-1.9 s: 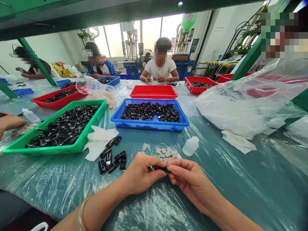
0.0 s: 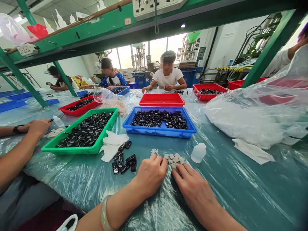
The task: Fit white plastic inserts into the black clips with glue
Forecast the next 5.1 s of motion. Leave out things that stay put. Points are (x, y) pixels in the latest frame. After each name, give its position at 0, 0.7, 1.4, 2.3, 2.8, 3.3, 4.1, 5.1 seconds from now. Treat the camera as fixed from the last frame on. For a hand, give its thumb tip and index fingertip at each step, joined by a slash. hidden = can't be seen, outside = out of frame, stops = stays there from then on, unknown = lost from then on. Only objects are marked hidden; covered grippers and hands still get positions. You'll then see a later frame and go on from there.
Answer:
black plastic clip: hidden hidden (165, 162) (158, 155) (101, 135) hidden hidden hidden
black plastic clip: (133, 166) (133, 166) (133, 166) (133, 166) (133, 166) (133, 166) (133, 165) (169, 166)
left hand: (161, 166)/(163, 167) (161, 165)/(163, 168) (160, 162)/(162, 165) (159, 157)/(162, 156) (104, 131)/(103, 133) (90, 134)/(92, 134) (129, 161)/(133, 162) (172, 160)/(170, 166)

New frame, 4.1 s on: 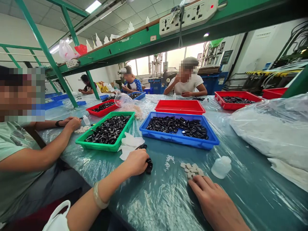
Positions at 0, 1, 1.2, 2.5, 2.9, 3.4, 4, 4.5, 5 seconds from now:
black plastic clip: (149, 167) (187, 174) (188, 177) (195, 193) (196, 194) (194, 194) (193, 189) (192, 184) (195, 187)
metal tweezers: hidden hidden hidden (243, 171) (237, 174) (244, 185) (272, 206) (242, 174) (233, 167)
left hand: (145, 163)/(148, 164) (191, 169)/(188, 175) (191, 171)/(189, 178) (197, 192)/(201, 198) (196, 193)/(201, 200) (195, 189)/(199, 200) (194, 186)/(199, 197) (193, 182)/(200, 187) (200, 200)/(203, 192)
right hand: (205, 189)/(191, 185) (201, 186)/(192, 188) (206, 186)/(197, 188) (220, 173)/(218, 170) (215, 179)/(211, 174) (217, 189)/(211, 180) (221, 190)/(220, 182) (219, 175)/(215, 169) (218, 168)/(218, 166)

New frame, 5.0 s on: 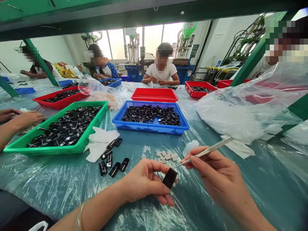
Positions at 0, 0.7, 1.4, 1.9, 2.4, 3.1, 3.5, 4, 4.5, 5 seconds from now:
metal tweezers: (203, 153) (193, 156) (192, 156) (193, 156) (192, 157) (192, 156) (193, 157) (192, 157) stops
left hand: (174, 191)/(177, 181) (173, 195)/(175, 178) (173, 195)/(177, 183) (172, 196)/(178, 185) (172, 197)/(178, 187) (177, 194)/(178, 187) (177, 177)/(179, 190) (177, 179)/(180, 189) (177, 180)/(180, 189) (174, 172)/(180, 190)
right hand: (191, 156)/(190, 153) (180, 160)/(180, 159) (178, 161)/(179, 161) (181, 159)/(179, 159) (180, 161)/(179, 161) (180, 160)/(179, 160) (181, 160)/(179, 160) (179, 161)/(178, 161) stops

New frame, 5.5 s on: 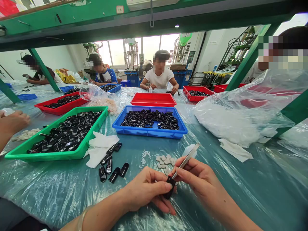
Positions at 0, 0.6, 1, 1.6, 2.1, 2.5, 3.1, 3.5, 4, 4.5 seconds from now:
black plastic clip: (169, 187) (172, 195) (171, 193) (170, 191) (169, 186) (168, 186) (168, 184) (169, 181) (168, 178) (170, 183)
metal tweezers: (186, 161) (191, 174) (191, 189) stops
translucent glue bottle: (189, 151) (189, 151) (189, 151) (189, 151) (189, 151) (189, 151) (189, 151) (189, 151) (189, 153) (183, 168)
left hand: (177, 184)/(178, 193) (180, 209)/(186, 195) (180, 204)/(186, 193) (179, 202)/(185, 190) (179, 194)/(183, 191) (179, 192)/(184, 194) (179, 191)/(183, 196) (178, 187)/(179, 192) (175, 186)/(178, 182) (177, 193)/(180, 189)
right hand: (175, 166)/(175, 165) (198, 179)/(194, 184) (185, 180)/(171, 175) (178, 183)/(168, 184) (180, 181)/(176, 180) (178, 183)/(168, 185) (175, 185)/(173, 191) (183, 173)/(181, 166) (184, 156)/(183, 148) (199, 162)/(178, 153)

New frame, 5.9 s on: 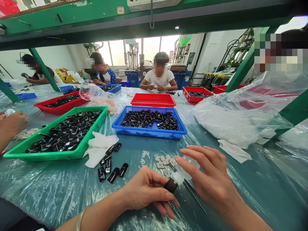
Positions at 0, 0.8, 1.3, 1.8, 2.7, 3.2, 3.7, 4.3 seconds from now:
left hand: (176, 197)/(178, 202) (176, 198)/(179, 204) (177, 200)/(180, 205) (178, 201)/(180, 203) (176, 201)/(179, 205) (177, 203)/(180, 206) stops
right hand: (193, 162)/(177, 161) (193, 167)/(177, 165) (192, 168)/(176, 164) (192, 164)/(176, 161) stops

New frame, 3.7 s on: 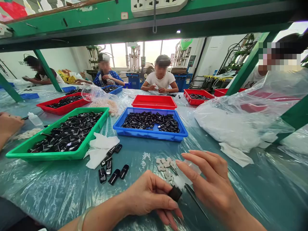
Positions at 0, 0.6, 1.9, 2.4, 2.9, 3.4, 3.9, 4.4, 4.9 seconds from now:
black plastic clip: (175, 194) (174, 193) (173, 190) (163, 170) (152, 159) (151, 157) (150, 157) (150, 157) (155, 161)
translucent glue bottle: (188, 175) (188, 175) (188, 173) (192, 154) (190, 156) stops
left hand: (180, 207)/(181, 210) (179, 206)/(181, 209) (178, 201)/(180, 204) (170, 177)/(171, 175) (157, 157)/(160, 160) (146, 147)/(157, 157) (144, 145)/(156, 157) (144, 144)/(156, 156) (160, 162)/(163, 163)
right hand: (194, 168)/(178, 165) (193, 166)/(178, 166) (196, 165)/(177, 163) (185, 156)/(187, 156) (184, 158)/(190, 145) (168, 178)/(160, 174) (162, 176)/(154, 170) (162, 174)/(157, 176) (169, 170)/(162, 165)

